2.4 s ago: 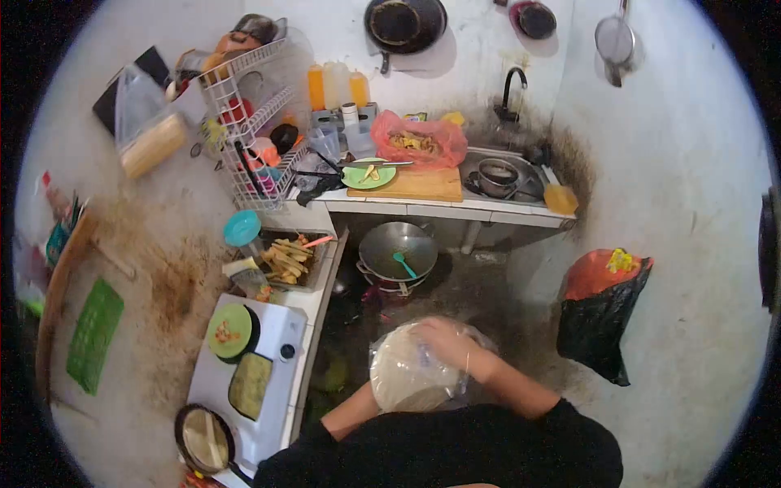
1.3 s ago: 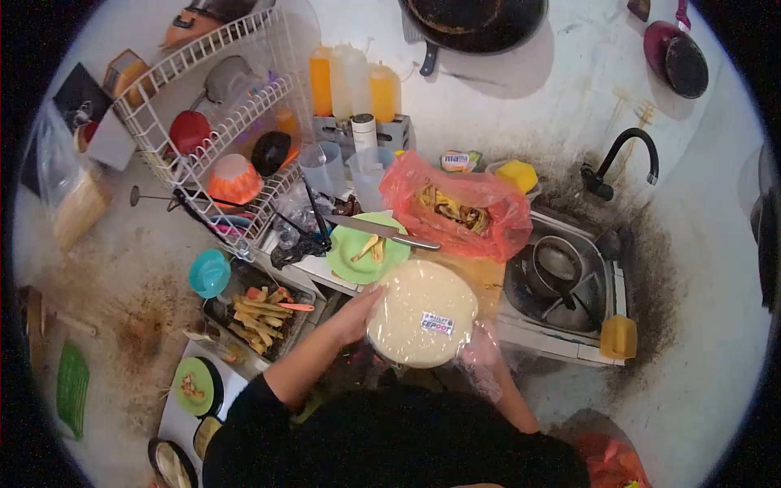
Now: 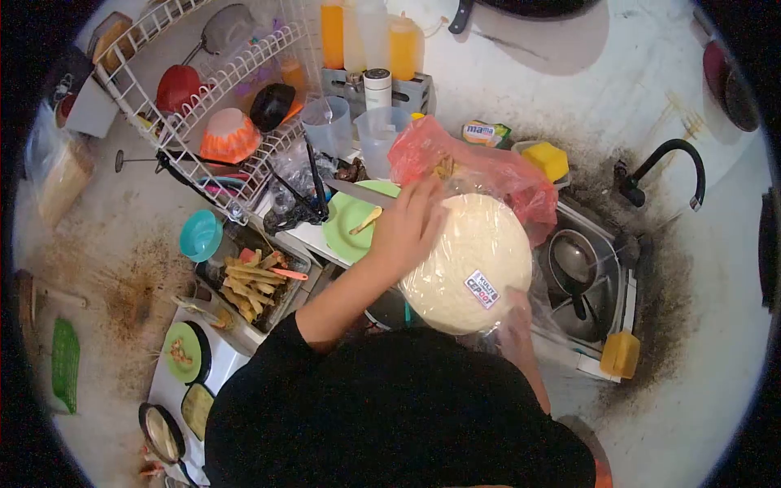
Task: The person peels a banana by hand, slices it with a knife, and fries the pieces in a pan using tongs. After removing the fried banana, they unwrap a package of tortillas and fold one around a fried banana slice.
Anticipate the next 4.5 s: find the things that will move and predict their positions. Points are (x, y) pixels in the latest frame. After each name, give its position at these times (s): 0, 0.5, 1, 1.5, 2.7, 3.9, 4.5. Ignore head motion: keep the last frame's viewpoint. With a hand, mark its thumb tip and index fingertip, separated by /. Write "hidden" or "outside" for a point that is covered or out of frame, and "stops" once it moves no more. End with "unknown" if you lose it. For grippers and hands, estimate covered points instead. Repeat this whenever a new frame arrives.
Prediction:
stack of round tortillas: (467, 264) (452, 268) (466, 284) (479, 281) (363, 388) (233, 370) (294, 431)
clear plastic tortilla bag: (478, 278) (485, 303) (492, 318) (490, 307) (405, 378) (240, 342) (294, 405)
black and metal tongs: (305, 187) (305, 187) (305, 187) (305, 187) (305, 187) (301, 173) (243, 305)
small printed label: (482, 289) (468, 298) (472, 299) (476, 301) hidden hidden hidden
left hand: (446, 211)/(438, 186) (469, 289)/(478, 272) (482, 297)/(493, 290) (448, 267)/(451, 248) (341, 404)/(327, 377) (229, 380)/(228, 380) (288, 436)/(287, 438)
right hand: (511, 286)/(499, 264) (481, 278)/(480, 269) (498, 286)/(491, 276) (505, 287)/(510, 273) (393, 373)/(381, 358) (308, 208)/(320, 169) (285, 332)/(277, 302)

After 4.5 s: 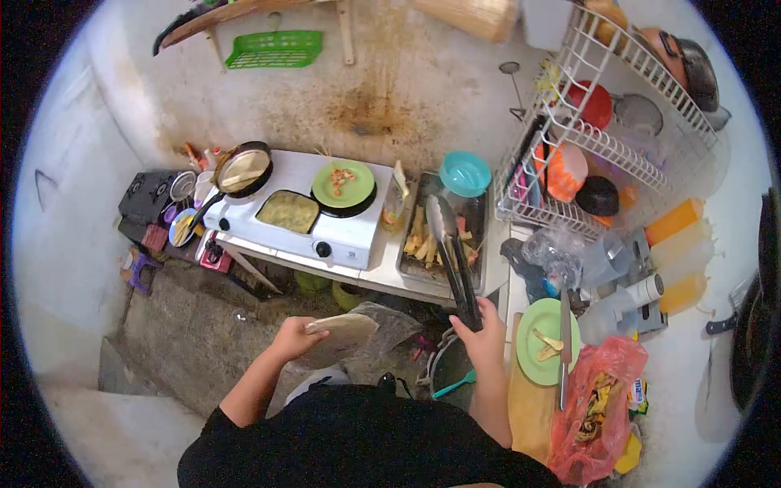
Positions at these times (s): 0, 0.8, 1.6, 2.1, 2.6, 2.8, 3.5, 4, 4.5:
stack of round tortillas: (334, 339) (157, 315) (170, 224) (177, 239) (165, 250) (164, 253) (162, 257) (157, 260) (173, 279)
clear plastic tortilla bag: (364, 334) (160, 304) (178, 212) (187, 225) (174, 235) (174, 238) (172, 242) (167, 247) (183, 271)
black and metal tongs: (454, 262) (224, 200) (236, 166) (235, 160) (234, 163) (236, 166) (231, 161) (222, 162) (235, 167)
left hand: (327, 335)/(322, 332) (144, 320)/(152, 315) (157, 232)/(165, 224) (165, 249)/(171, 237) (155, 261)/(160, 249) (154, 265)/(160, 253) (152, 269)/(156, 258) (147, 269)/(152, 262) (161, 282)/(169, 281)
right hand: (453, 318)/(475, 300) (241, 225)/(252, 203) (258, 162)/(257, 158) (257, 157)/(256, 154) (252, 168)/(254, 158) (247, 171)/(259, 168) (243, 176)/(252, 166) (241, 164)/(243, 163) (248, 185)/(253, 179)

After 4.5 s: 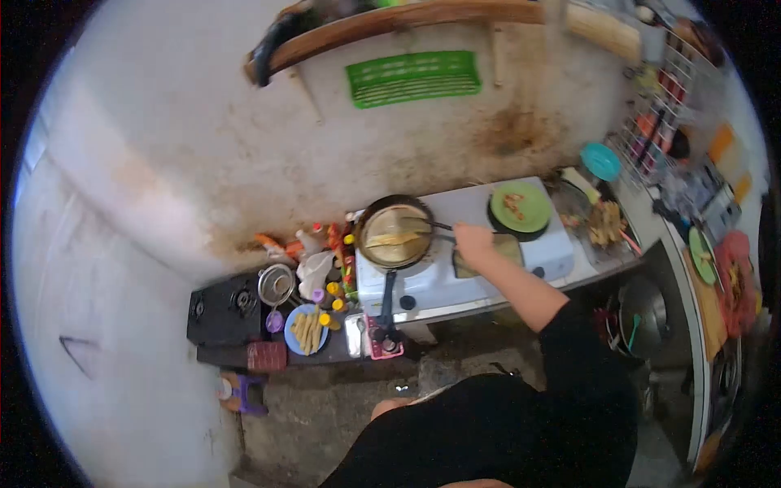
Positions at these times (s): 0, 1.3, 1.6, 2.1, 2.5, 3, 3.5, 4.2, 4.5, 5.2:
stack of round tortillas: (427, 395) (650, 288) (641, 274) (663, 261) (684, 260) (723, 281) (735, 271) (738, 266) (739, 284) (738, 275)
clear plastic tortilla bag: (437, 378) (647, 286) (640, 279) (665, 264) (698, 252) (739, 294) (745, 296) (731, 289) (734, 305) (739, 267)
black and metal tongs: (431, 229) (641, 211) (629, 202) (643, 207) stops
small printed label: hidden hidden hidden hidden hidden (724, 295) (735, 286) (738, 276) (737, 293) (736, 292)
left hand: (415, 409)/(415, 401) (644, 289)/(643, 285) (638, 273)/(636, 272) (656, 261)/(657, 254) (680, 249)/(675, 246) (725, 250)/(721, 251) (739, 240)/(732, 239) (741, 236)/(731, 238) (746, 255)/(741, 257) (739, 214)/(736, 214)
right hand: (457, 244)/(462, 235) (638, 231)/(643, 230) (627, 226)/(635, 219) (646, 229)/(650, 222) (698, 289)/(698, 277) (748, 319)/(747, 319) (747, 334)/(746, 325) (733, 322)/(735, 317) (738, 315)/(739, 296) (747, 294)/(752, 280)

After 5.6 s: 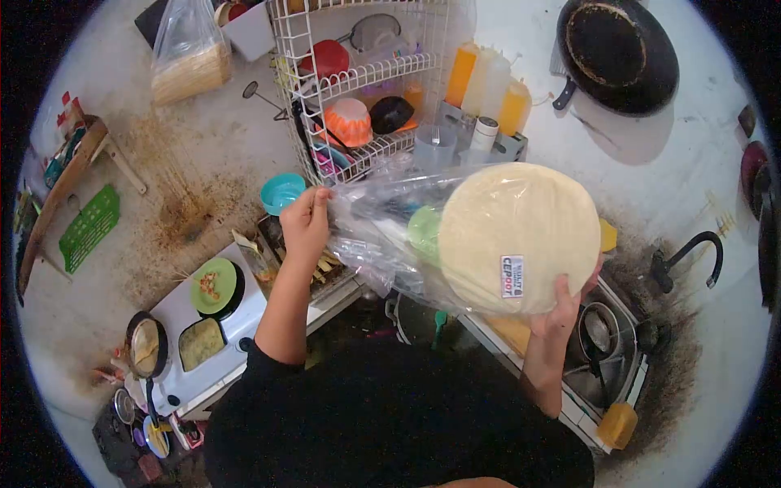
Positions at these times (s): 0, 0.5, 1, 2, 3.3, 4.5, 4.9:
stack of round tortillas: (520, 238) (614, 304) (644, 299) (635, 296) (506, 302) stops
clear plastic tortilla bag: (427, 238) (478, 267) (514, 284) (521, 316) (554, 331) stops
small printed label: (511, 276) (597, 314) (637, 320) (633, 316) (511, 315) stops
left hand: (324, 190)/(328, 194) (393, 202)/(411, 219) (455, 220)/(474, 227) (469, 277)/(481, 288) (481, 289)/(486, 273) (500, 336)/(515, 295) (500, 325)/(511, 305)
right hand: (564, 275)/(566, 250) (632, 331)/(633, 324) (665, 339)/(659, 321) (665, 326)/(660, 312) (511, 316)/(513, 305) (509, 336)/(511, 322) (506, 339)/(508, 323)

